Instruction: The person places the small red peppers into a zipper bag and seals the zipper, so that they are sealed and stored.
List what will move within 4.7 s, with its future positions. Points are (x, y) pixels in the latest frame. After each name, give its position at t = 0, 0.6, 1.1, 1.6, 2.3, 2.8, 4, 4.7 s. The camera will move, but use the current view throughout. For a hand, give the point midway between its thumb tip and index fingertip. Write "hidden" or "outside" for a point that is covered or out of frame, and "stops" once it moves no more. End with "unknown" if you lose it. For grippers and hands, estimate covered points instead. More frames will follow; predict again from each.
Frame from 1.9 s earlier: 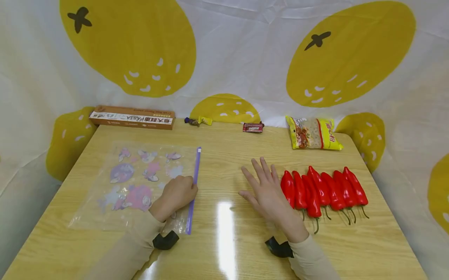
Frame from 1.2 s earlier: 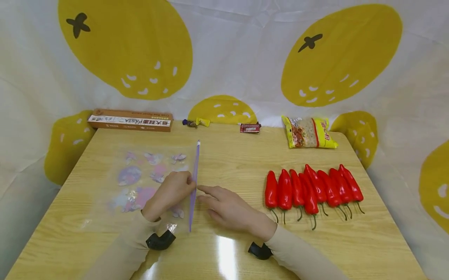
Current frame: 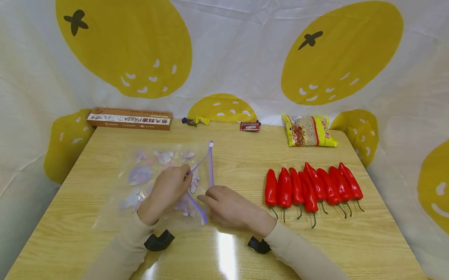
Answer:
clear zipper bag with purple seal: (157, 185) (171, 181) (162, 183) (157, 184) (156, 183) (157, 183) (156, 184) (152, 185)
small red pepper: (272, 188) (272, 188) (272, 188) (268, 188) (252, 180) (217, 186) (186, 177) (174, 173)
left hand: (188, 177) (183, 165) (193, 166) (192, 167) (194, 168) stops
right hand: (204, 207) (212, 201) (213, 195) (269, 188) (253, 184) (224, 193) (203, 184) (223, 181)

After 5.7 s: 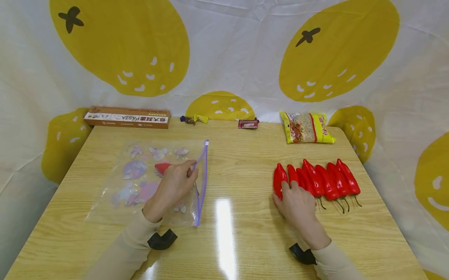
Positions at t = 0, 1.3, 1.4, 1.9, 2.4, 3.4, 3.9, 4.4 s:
small red pepper: (281, 182) (194, 193) (191, 193) (176, 192) (170, 192) (146, 184) stops
small red pepper: (294, 180) (294, 180) (294, 180) (294, 180) (294, 180) (292, 181) (285, 178) (229, 182)
right hand: (280, 195) (210, 190) (207, 190) (199, 192) (198, 193) (294, 177) (289, 184) (240, 188)

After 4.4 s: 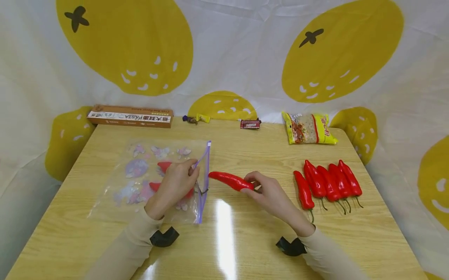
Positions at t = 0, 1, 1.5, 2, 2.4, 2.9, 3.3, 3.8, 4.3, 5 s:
small red pepper: (232, 181) (186, 192) (168, 197) (163, 202) stops
small red pepper: (304, 191) (304, 191) (304, 191) (304, 191) (304, 190) (303, 191) (303, 191) (255, 181) (202, 184) (173, 192)
right hand: (242, 188) (200, 192) (195, 194) (255, 180) (304, 186) (304, 197) (304, 199) (262, 185) (214, 185) (195, 188)

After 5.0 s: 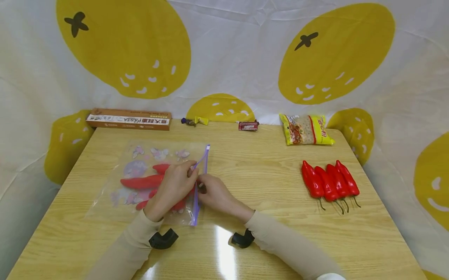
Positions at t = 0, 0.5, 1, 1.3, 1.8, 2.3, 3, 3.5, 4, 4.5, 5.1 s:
small red pepper: (172, 192) (161, 195) (155, 192) stops
small red pepper: (312, 180) (312, 180) (312, 180) (310, 179) (308, 178) (266, 178) (200, 194) (180, 196) (166, 194) stops
right hand: (194, 189) (197, 186) (288, 172) (317, 177) (315, 187) (271, 182) (212, 195) (196, 196) (192, 192) (229, 184) (325, 181)

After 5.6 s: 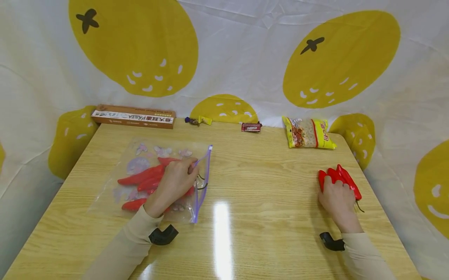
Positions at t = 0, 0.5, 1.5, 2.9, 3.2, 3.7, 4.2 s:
small red pepper: (325, 186) (279, 175) (196, 183) (157, 186) stops
right hand: (329, 190) (280, 177) (205, 185) (246, 179) (307, 174) (344, 189) (337, 185)

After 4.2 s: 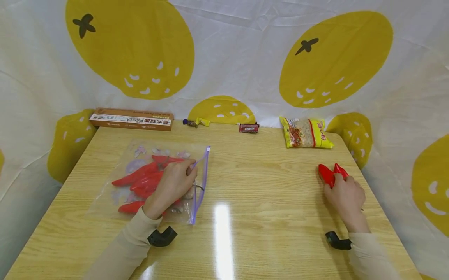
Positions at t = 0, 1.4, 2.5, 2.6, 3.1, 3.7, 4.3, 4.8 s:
small red pepper: (329, 178) (186, 187) hidden hidden hidden hidden hidden hidden
small red pepper: (345, 178) (345, 178) (345, 178) (345, 178) (344, 179) (327, 169) (225, 182) (197, 183)
right hand: (335, 184) (198, 190) (248, 174) (269, 172) (349, 180) (333, 176) (236, 184) (209, 185)

